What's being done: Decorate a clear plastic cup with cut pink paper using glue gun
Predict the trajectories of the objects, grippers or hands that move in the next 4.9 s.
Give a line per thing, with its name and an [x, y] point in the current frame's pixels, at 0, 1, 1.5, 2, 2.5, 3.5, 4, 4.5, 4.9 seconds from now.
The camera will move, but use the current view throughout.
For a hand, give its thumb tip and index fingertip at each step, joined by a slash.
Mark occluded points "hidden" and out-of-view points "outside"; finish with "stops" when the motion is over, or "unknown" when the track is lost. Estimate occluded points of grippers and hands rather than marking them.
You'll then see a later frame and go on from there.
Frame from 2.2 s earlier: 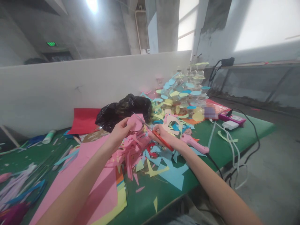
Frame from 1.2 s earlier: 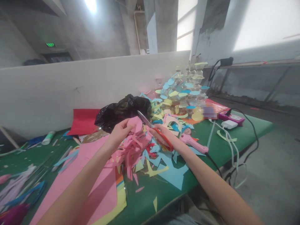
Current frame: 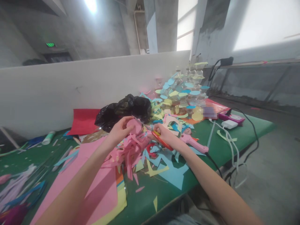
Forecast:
pink paper piece on clear cup: [134, 127] [133, 122] [135, 123] [134, 123] [135, 125] [131, 123] [130, 120] [134, 122] [138, 123]
left hand: [136, 126]/[134, 119] [135, 122]/[131, 119] [137, 122]/[135, 120] [137, 122]/[134, 120] [138, 125]/[136, 121] [139, 122]/[132, 117] [135, 120]/[131, 116] unknown

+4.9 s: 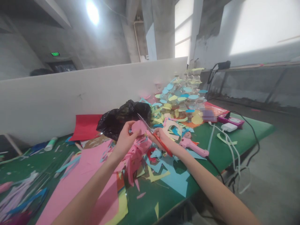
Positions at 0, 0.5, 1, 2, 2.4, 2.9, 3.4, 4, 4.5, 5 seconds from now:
pink paper piece on clear cup: [138, 128] [136, 125] [136, 125] [138, 127] [137, 126] [138, 128] [138, 128] [136, 130] [142, 135] [143, 136]
red-handled scissors: [155, 136] [155, 137] [155, 136] [155, 136] [156, 135] [156, 136] [160, 132] [161, 140] hidden hidden
left hand: [141, 128]/[137, 123] [138, 127]/[133, 122] [139, 127]/[134, 123] [140, 128]/[138, 123] [138, 129]/[138, 122] [139, 130]/[140, 123] [139, 130]/[139, 124] [135, 130]/[138, 126] [142, 133]/[143, 131] [143, 134]/[144, 133]
right hand: [147, 137]/[154, 135] [146, 140]/[155, 135] [147, 138]/[155, 138] [147, 135]/[155, 136] [148, 137]/[156, 134] [147, 137]/[157, 136] [152, 129]/[160, 132] [163, 133]/[165, 132] [148, 138]/[143, 131] [147, 140]/[142, 138]

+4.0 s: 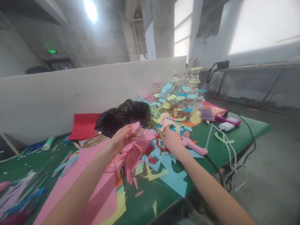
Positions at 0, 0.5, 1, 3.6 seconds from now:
pink paper piece on clear cup: [135, 129] [140, 134] [141, 135] [148, 89]
left hand: [133, 129]/[136, 126] [141, 132]/[142, 131] [142, 133]/[143, 133] [135, 134]/[138, 139]
right hand: [161, 132]/[164, 131] [146, 137]/[141, 130] [146, 139]/[140, 137] [152, 91]/[153, 88]

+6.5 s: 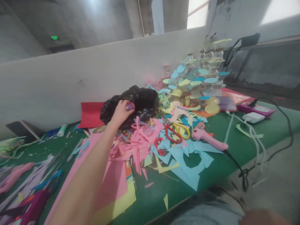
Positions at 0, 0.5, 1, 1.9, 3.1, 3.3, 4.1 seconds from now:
clear plastic cup: [130, 107] [130, 107] [143, 135] [161, 139] [164, 146] [165, 146] [162, 145]
pink glue gun: [207, 138] [207, 138] [207, 138] [207, 138] [207, 138] [207, 138] [200, 134]
left hand: [134, 110]/[131, 103] [135, 110]/[132, 104] [152, 137]/[143, 125] [150, 139]/[147, 128] [160, 152]/[161, 140] [161, 152]/[161, 140] [159, 150]/[160, 140]

